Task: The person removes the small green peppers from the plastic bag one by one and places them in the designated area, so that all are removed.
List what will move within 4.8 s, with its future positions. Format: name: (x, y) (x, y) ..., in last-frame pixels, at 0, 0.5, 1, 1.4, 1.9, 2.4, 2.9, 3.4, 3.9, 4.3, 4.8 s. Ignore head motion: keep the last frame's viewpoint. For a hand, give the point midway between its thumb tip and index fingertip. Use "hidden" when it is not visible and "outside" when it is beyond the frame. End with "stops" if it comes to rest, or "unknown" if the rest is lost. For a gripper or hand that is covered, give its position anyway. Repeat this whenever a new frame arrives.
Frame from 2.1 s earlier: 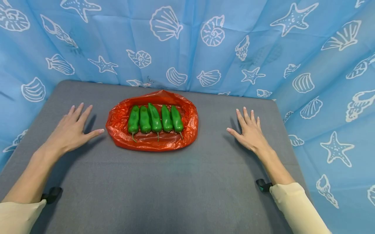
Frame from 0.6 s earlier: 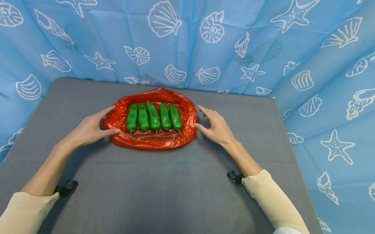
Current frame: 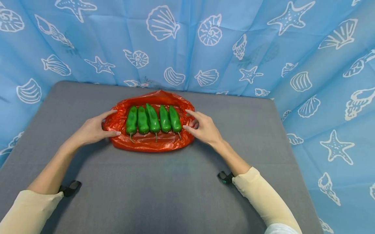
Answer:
small green pepper: (175, 120) (175, 120) (174, 119) (173, 119) (173, 117) (174, 113) (180, 105) (195, 99) (207, 98) (213, 99) (216, 100)
right hand: (188, 119) (182, 119) (177, 119) (175, 120) (177, 118) (180, 115) (187, 107) (200, 101) (212, 102) (218, 102) (221, 102)

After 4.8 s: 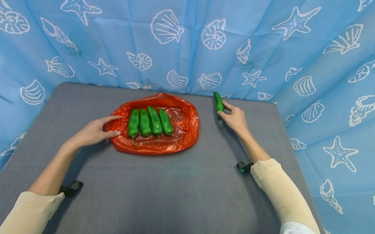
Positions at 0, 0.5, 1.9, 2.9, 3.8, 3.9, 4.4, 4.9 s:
right hand: (224, 106) (222, 107) (216, 107) (195, 116) (176, 121) (175, 122) (169, 123) (167, 122)

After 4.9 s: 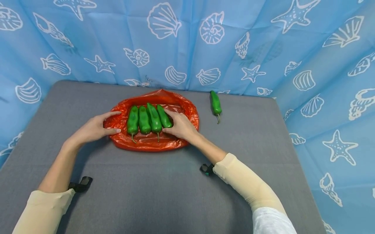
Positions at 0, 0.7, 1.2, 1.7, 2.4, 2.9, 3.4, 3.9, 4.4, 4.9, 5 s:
small green pepper: (164, 117) (168, 115) (175, 108) (183, 105) (202, 102) (213, 99) (222, 97) (225, 98) (225, 100) stops
right hand: (166, 119) (172, 116) (178, 110) (186, 106) (204, 103) (216, 101) (225, 99) (228, 99) (228, 102) stops

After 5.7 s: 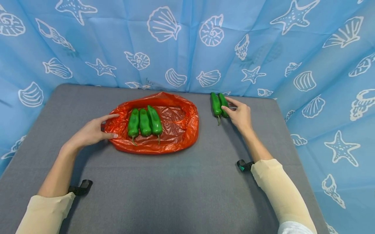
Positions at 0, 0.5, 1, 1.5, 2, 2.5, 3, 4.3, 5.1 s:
small green pepper: (155, 120) (155, 120) (155, 120) (155, 120) (155, 120) (155, 120) (155, 120) (156, 118) (169, 109)
right hand: (227, 102) (216, 106) (205, 108) (191, 111) (175, 115) (165, 118) (160, 120) (158, 122) (171, 113)

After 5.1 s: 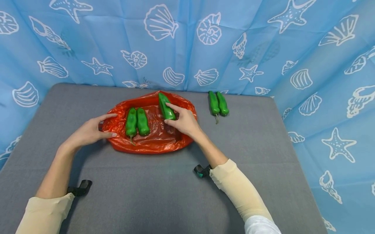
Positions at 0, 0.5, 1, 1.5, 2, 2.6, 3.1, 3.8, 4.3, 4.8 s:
small green pepper: (166, 108) (178, 103) (192, 98) (203, 98) (218, 98) (229, 97) (233, 99) (231, 101) (229, 100) (227, 99)
right hand: (169, 112) (181, 106) (196, 101) (208, 100) (223, 99) (233, 98) (238, 100) stops

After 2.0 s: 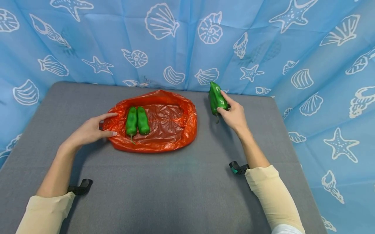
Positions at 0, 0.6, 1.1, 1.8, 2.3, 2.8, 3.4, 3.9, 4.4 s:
small green pepper: (219, 98) (230, 97) (234, 98) (231, 100) stops
right hand: (224, 99) (234, 98) (238, 100) stops

